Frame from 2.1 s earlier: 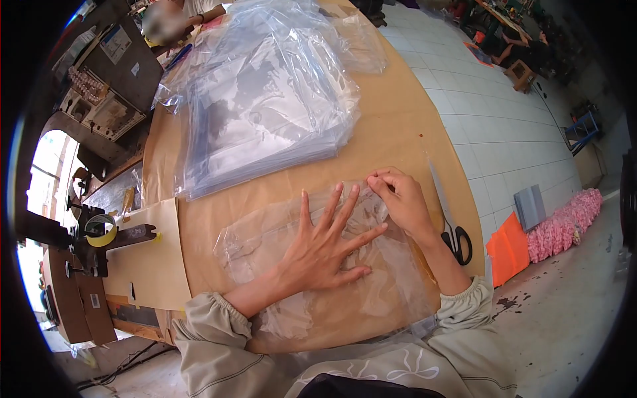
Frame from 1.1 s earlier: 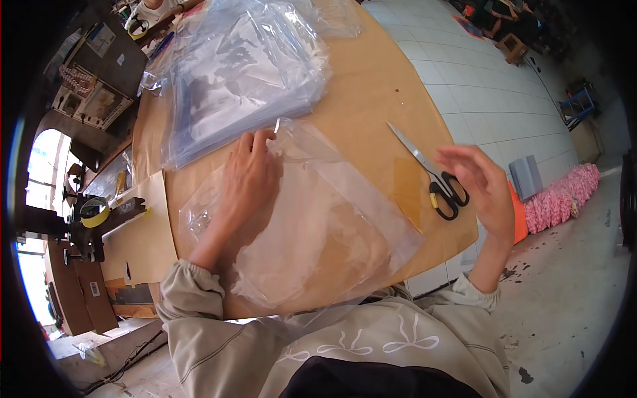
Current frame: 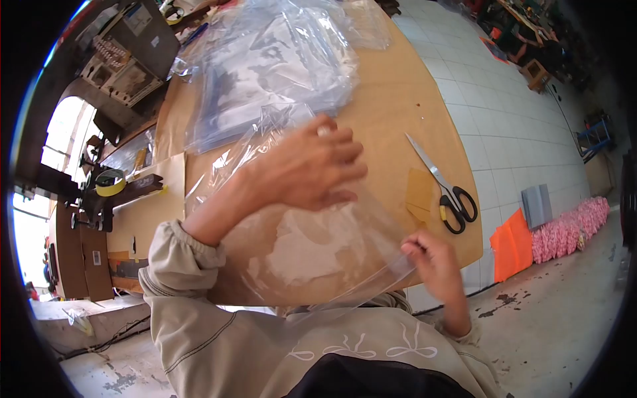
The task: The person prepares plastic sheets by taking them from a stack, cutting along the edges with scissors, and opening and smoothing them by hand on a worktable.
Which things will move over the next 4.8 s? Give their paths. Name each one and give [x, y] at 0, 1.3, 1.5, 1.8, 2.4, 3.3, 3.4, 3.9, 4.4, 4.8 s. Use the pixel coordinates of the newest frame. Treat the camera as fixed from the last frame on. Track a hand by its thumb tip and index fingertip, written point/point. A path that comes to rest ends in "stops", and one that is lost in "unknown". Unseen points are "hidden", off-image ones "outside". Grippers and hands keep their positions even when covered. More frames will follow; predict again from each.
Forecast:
clear plastic bag: [299, 214] [304, 224] [304, 221] [308, 223] [312, 219] [310, 216] [309, 217] [312, 223] [310, 231] [307, 233]
left hand: [350, 191]/[343, 169] [342, 246]/[344, 198] [339, 240]/[337, 189] [331, 160]/[322, 141] [332, 153]/[315, 154] [348, 170]/[356, 150] [351, 178]/[361, 151] [367, 184]/[368, 145] [269, 234]/[239, 200] [261, 289]/[221, 263]
right hand: [404, 244]/[408, 241] [348, 148]/[359, 154] [352, 151]/[356, 154] [353, 149]/[350, 144] [345, 142]/[360, 145] [343, 212]/[363, 165] [347, 227]/[368, 181] [355, 264]/[383, 214] [375, 229]/[393, 202] [367, 242]/[365, 193]

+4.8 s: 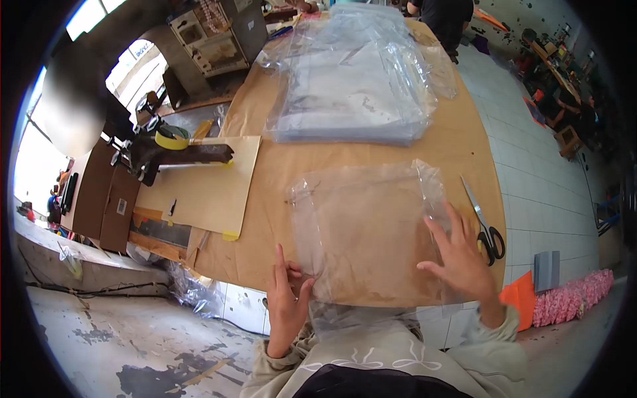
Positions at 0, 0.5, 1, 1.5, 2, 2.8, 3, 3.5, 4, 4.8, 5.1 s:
clear plastic bag: [368, 239] [385, 215] [350, 85] [339, 92] [333, 103] stops
clear plastic bag: [433, 72] [433, 72] [433, 72] [433, 72] [426, 66] [448, 36] [480, 10] [409, 260] [403, 268] [380, 246] [381, 251]
left hand: [310, 282]/[282, 246] [286, 263]/[276, 238] [268, 82]/[257, 85] [274, 98]/[266, 84] [281, 94]/[271, 76] [280, 77]/[268, 58] [283, 73]/[271, 54] [285, 102]/[287, 68] [324, 278]/[324, 246] [340, 325]/[343, 312] [371, 341]/[376, 327]
right hand: [421, 256]/[430, 213] [434, 141]/[429, 135] [405, 77]/[425, 70] [386, 85]/[387, 75] [423, 61]/[434, 60] [480, 47]/[482, 49] [523, 30]/[521, 28] [413, 320]/[413, 277] [466, 269]/[485, 244] [425, 275]/[442, 248] [423, 314]/[429, 291]

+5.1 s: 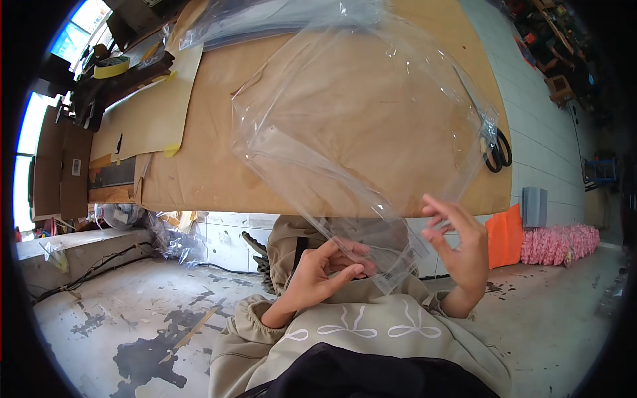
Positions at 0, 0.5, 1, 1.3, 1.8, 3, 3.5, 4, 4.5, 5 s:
clear plastic bag: [360, 144] [350, 136] [352, 125] [354, 125] [340, 131] [329, 133] [326, 131] [325, 133] [266, 135] [278, 125]
left hand: [358, 268]/[363, 248] [374, 259]/[366, 247] [373, 236]/[374, 239] [350, 233]/[360, 241] [261, 205]/[283, 212] [255, 201]/[256, 201] [257, 209]/[262, 202] [252, 211]/[248, 197] [228, 303]/[227, 314] [356, 223]/[357, 225]
right hand: [424, 227]/[430, 194] [388, 287]/[377, 234] [401, 241]/[395, 221] [407, 251]/[401, 242] [407, 231]/[414, 206] [392, 234]/[385, 227] [392, 233]/[386, 227] [393, 235]/[385, 227] [377, 235]/[369, 232] [390, 163]/[401, 138]

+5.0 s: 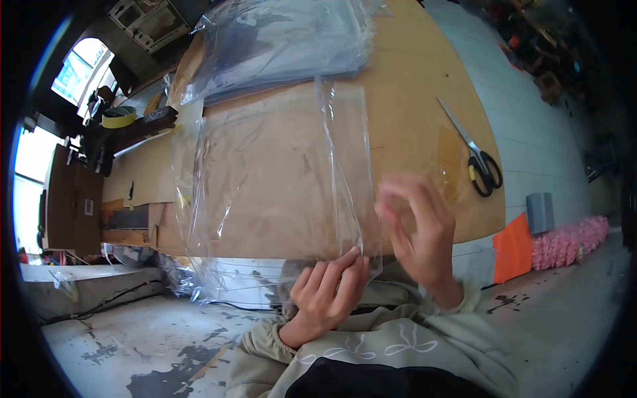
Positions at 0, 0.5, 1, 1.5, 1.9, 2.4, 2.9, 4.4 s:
clear plastic bag: [277, 189] [291, 178] [294, 178] stops
black-handled scissors: [475, 151] [475, 151] [475, 151] [480, 182] [445, 288] [440, 290] [440, 289] [439, 284]
left hand: [354, 264]/[354, 266] [385, 260]/[378, 238] [380, 258]/[389, 236] [385, 253]/[392, 234] stops
right hand: [379, 210]/[386, 187] [391, 236]/[393, 225] [446, 187]/[447, 176] [481, 215]/[489, 180] [429, 316]/[435, 296] [425, 314]/[435, 297] [427, 312]/[437, 297] [426, 307]/[435, 292]

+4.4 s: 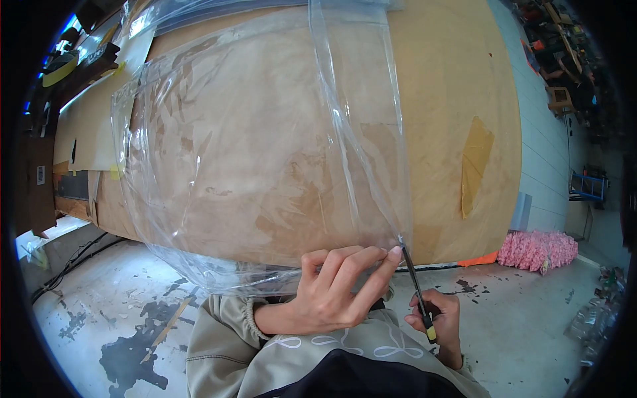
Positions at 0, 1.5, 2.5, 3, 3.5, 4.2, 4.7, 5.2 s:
clear plastic bag: [264, 149] [281, 154] [316, 145] [341, 151] [337, 152] [383, 169] [378, 173] [353, 180]
black-handled scissors: [419, 296] [478, 166] stops
left hand: [372, 269]/[392, 251] [353, 303]/[380, 297] [339, 320]/[363, 322] [350, 325]/[355, 317] [329, 313]/[359, 305] [224, 221]/[189, 189] [232, 203]/[168, 172] [159, 230]/[98, 222]
right hand: [399, 320]/[413, 304] [426, 188]/[433, 179] unknown

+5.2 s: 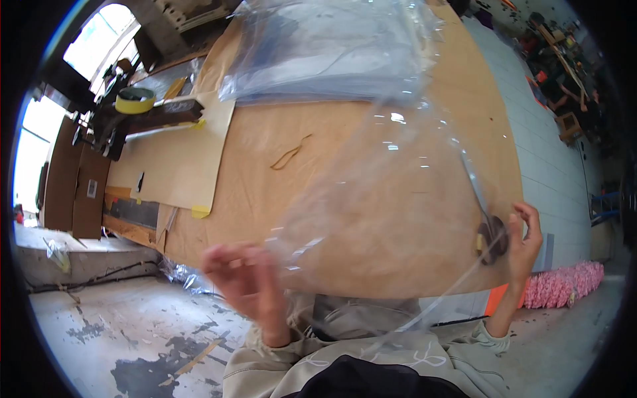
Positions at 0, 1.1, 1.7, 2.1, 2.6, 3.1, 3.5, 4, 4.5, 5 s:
clear plastic bag: [398, 229] [372, 185] [371, 178] [371, 182] [370, 184] [372, 184] [370, 183] [357, 186] [350, 199] [327, 215]
black-handled scissors: [485, 214] [485, 214] [483, 243] [463, 305] [460, 303] [462, 302] [475, 300] [492, 208] stops
left hand: [260, 258]/[206, 243] [428, 280]/[443, 267] [434, 274]/[459, 254] [437, 266]/[461, 251] [437, 266]/[461, 253] [434, 273]/[460, 254] [434, 272]/[461, 253] [414, 294]/[436, 279] [386, 320]/[410, 316] [348, 347]/[366, 341]
right hand: [512, 215]/[518, 206] [452, 265]/[456, 249] [475, 283]/[494, 247] [442, 333]/[450, 317] [438, 327]/[448, 317] [441, 327]/[451, 317] [454, 323]/[464, 312] [456, 274]/[465, 259] [480, 238]/[485, 238] [558, 119]/[563, 118]

